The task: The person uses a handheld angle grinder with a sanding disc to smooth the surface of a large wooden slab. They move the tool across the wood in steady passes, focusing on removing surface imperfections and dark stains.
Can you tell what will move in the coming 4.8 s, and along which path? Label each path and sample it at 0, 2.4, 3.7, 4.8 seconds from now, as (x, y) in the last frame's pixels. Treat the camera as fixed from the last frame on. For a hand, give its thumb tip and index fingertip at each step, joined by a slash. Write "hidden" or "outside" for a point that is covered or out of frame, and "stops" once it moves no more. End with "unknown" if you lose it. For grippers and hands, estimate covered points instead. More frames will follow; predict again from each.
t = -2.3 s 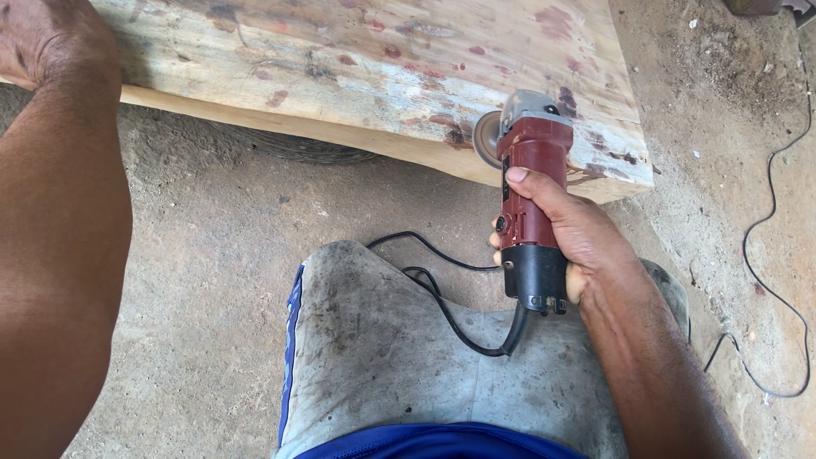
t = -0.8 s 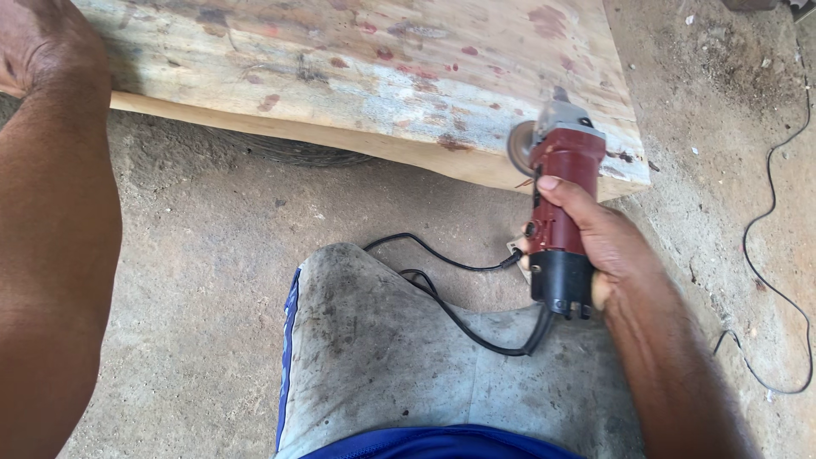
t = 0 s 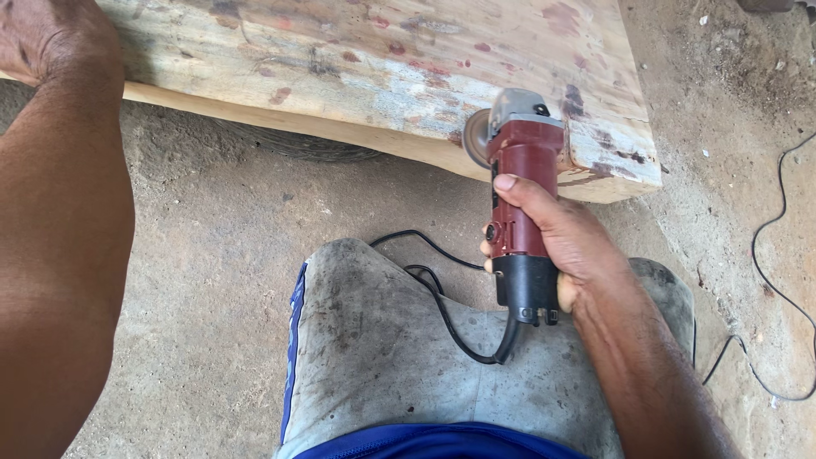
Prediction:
red corded angle grinder: (524, 195) (519, 135) (612, 201) (548, 172)
left hand: (59, 6)/outside (32, 17)/outside (514, 239)/(477, 244) (573, 153)/(544, 202)
right hand: (502, 185)/(505, 201) (505, 121)/(501, 142) (595, 179)/(581, 198) (534, 152)/(522, 170)

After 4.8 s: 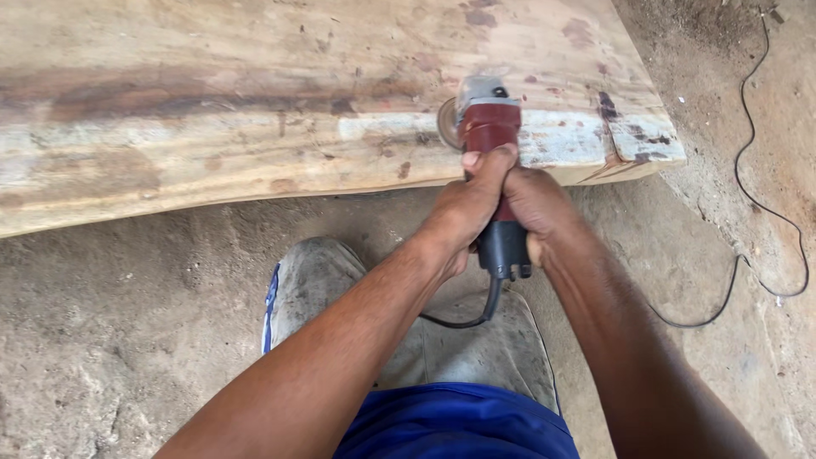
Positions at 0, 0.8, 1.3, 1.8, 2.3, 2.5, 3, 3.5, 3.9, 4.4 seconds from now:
red corded angle grinder: (493, 171) (464, 178) (426, 187) (524, 193) (384, 205) (447, 192) (566, 182) (492, 207) (467, 220) (400, 233)
left hand: (508, 151)/(504, 195) (474, 152)/(478, 200) (434, 166)/(445, 203) (540, 172)/(533, 213) (392, 187)/(411, 211) (455, 174)/(466, 201) (586, 165)/(572, 207) (509, 189)/(508, 225) (480, 202)/(484, 237) (399, 218)/(425, 236)
right hand: (471, 159)/(469, 175) (435, 161)/(437, 175) (401, 179)/(406, 190) (499, 178)/(497, 193) (358, 206)/(369, 216) (419, 186)/(426, 200) (545, 169)/(541, 185) (470, 197)/(470, 213) (440, 213)/(444, 224) (360, 234)/(378, 238)

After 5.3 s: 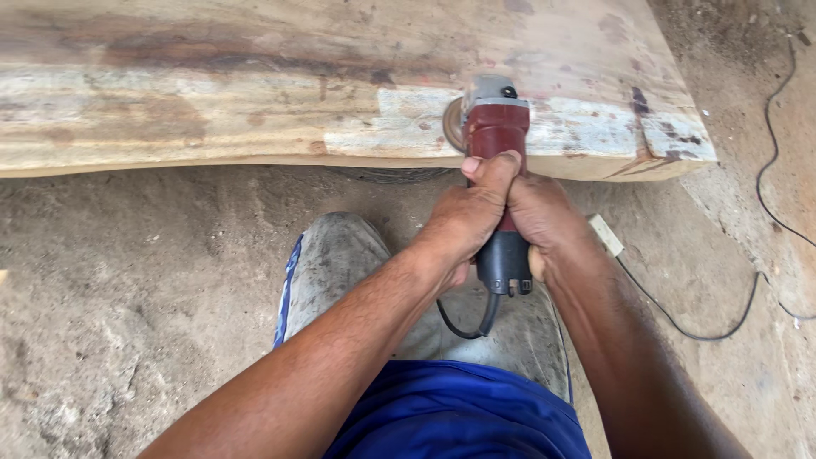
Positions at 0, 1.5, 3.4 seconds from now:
red corded angle grinder: (498, 179) (312, 136) (622, 177)
left hand: (511, 156)/(508, 202) (306, 103)/(347, 151) (80, 37)/outside
right hand: (468, 161)/(469, 174) (272, 128)/(293, 149) (610, 160)/(600, 175)

